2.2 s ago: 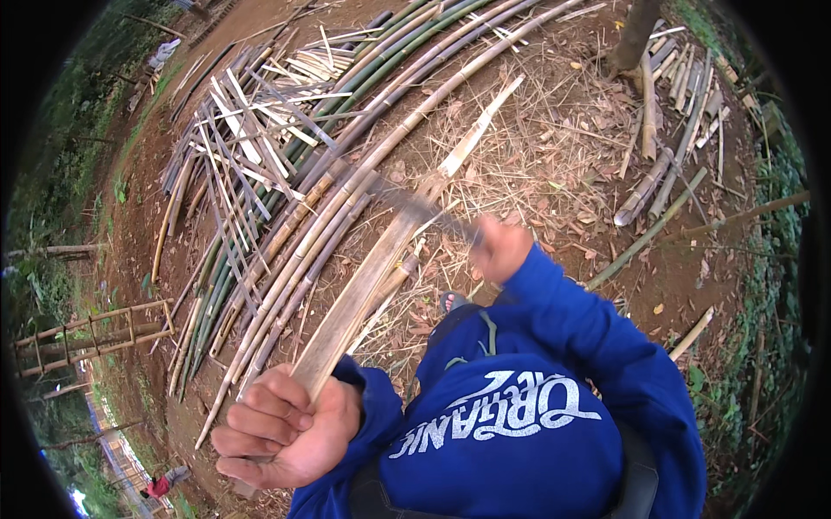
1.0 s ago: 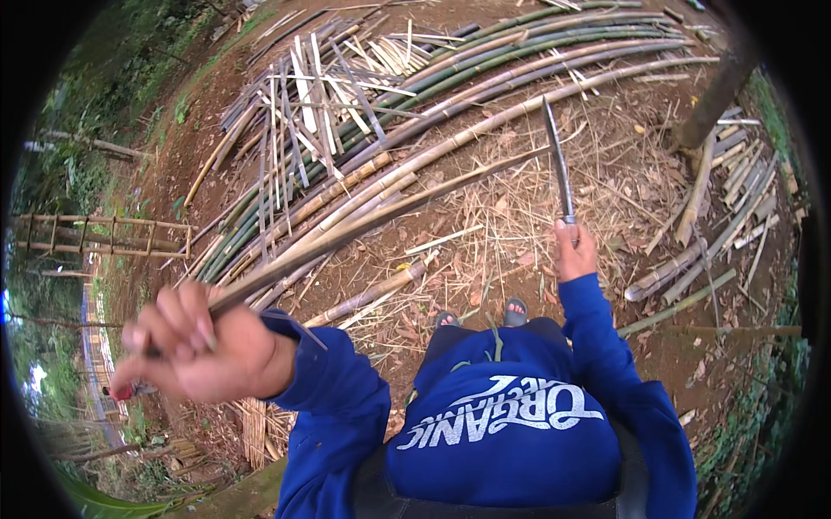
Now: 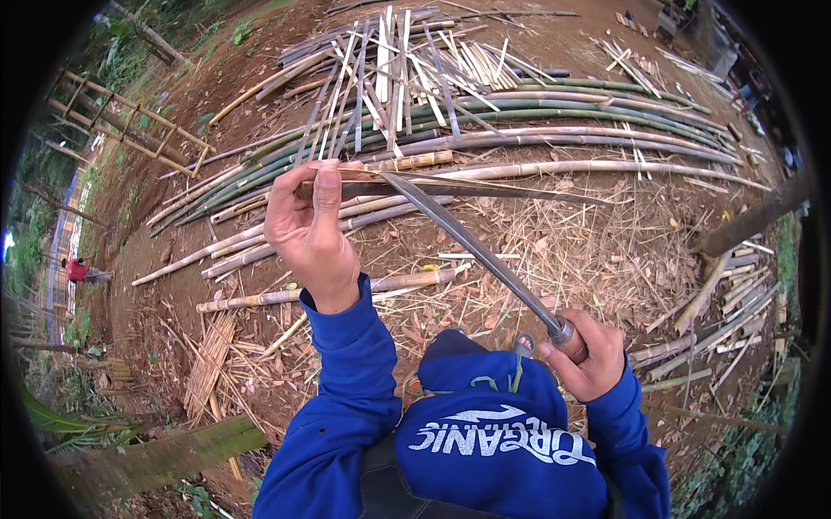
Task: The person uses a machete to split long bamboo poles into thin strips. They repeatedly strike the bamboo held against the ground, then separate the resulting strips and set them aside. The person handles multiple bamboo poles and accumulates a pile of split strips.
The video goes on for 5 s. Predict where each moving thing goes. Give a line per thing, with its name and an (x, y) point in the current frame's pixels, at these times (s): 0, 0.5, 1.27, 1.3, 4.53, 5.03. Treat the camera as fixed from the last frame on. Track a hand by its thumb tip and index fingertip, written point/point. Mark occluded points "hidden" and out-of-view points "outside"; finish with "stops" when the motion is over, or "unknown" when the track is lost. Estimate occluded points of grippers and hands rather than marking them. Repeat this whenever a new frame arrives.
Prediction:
machete with wooden handle: (483, 257) (515, 229) (553, 204) (553, 203) (712, 125) (635, 180)
wide bamboo slat with dark outer skin: (441, 188) (454, 194) (527, 217) (522, 218) hidden hidden
left hand: (327, 174)/(322, 162) (325, 189)/(325, 179) (322, 225)/(332, 209) (322, 223)/(332, 208) unknown
right hand: (547, 347)/(560, 318) (564, 316)/(583, 304) (588, 263)/(590, 257) (587, 266)/(588, 260) (700, 176)/(706, 167) (637, 213)/(637, 204)

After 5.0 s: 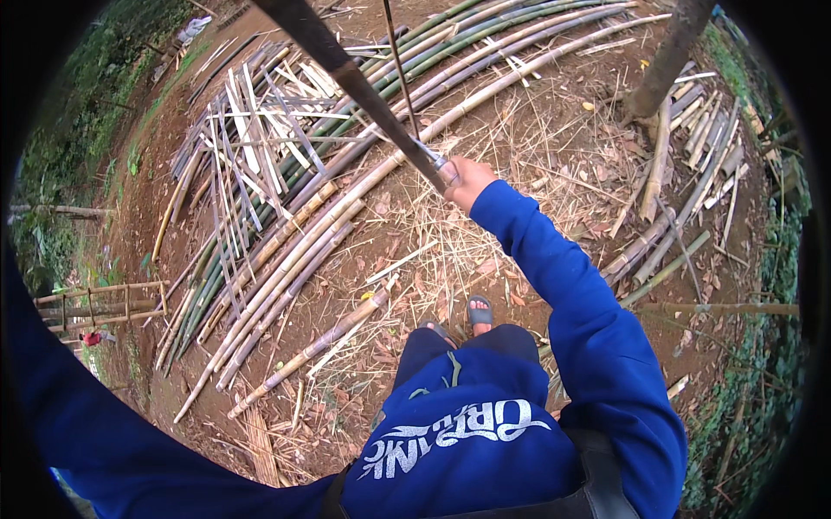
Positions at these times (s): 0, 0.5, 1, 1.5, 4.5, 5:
machete with wooden handle: (428, 153) (439, 180) (435, 158) (450, 208) (525, 258) (543, 236)
wide bamboo slat with dark outer skin: hidden (349, 93) (364, 102) hidden hidden (220, 230)
long thin pale bamboo strip: (396, 58) (415, 68) (437, 68) (453, 105) (406, 82) (310, 384)
right hand: (451, 188)/(449, 176) (443, 205)/(445, 197) (441, 188)/(447, 171) (458, 221)/(462, 223) (523, 269)/(529, 271) (547, 266)/(547, 251)

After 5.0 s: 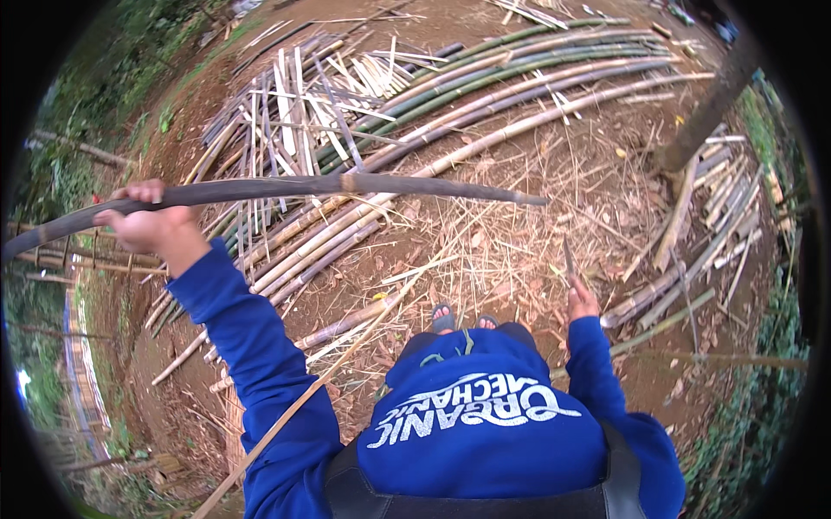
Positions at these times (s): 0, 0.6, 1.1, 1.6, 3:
machete with wooden handle: (570, 263) (278, 158) (257, 165) (306, 148) (494, 221)
wide bamboo slat with dark outer skin: (279, 186) (287, 249) (222, 218) (238, 194) (379, 305)
long thin pale bamboo strip: (344, 357) (324, 431) (335, 389) (373, 334) hidden
left hand: (95, 226)/(122, 193) (174, 302)/(190, 274) (225, 310)/(233, 303) (311, 372)/(317, 361) (372, 314)/(376, 307)
right hand: (569, 292)/(570, 279) (377, 242)/(369, 202) (301, 215)/(301, 192) (344, 227)/(343, 203) (498, 293)/(490, 281)

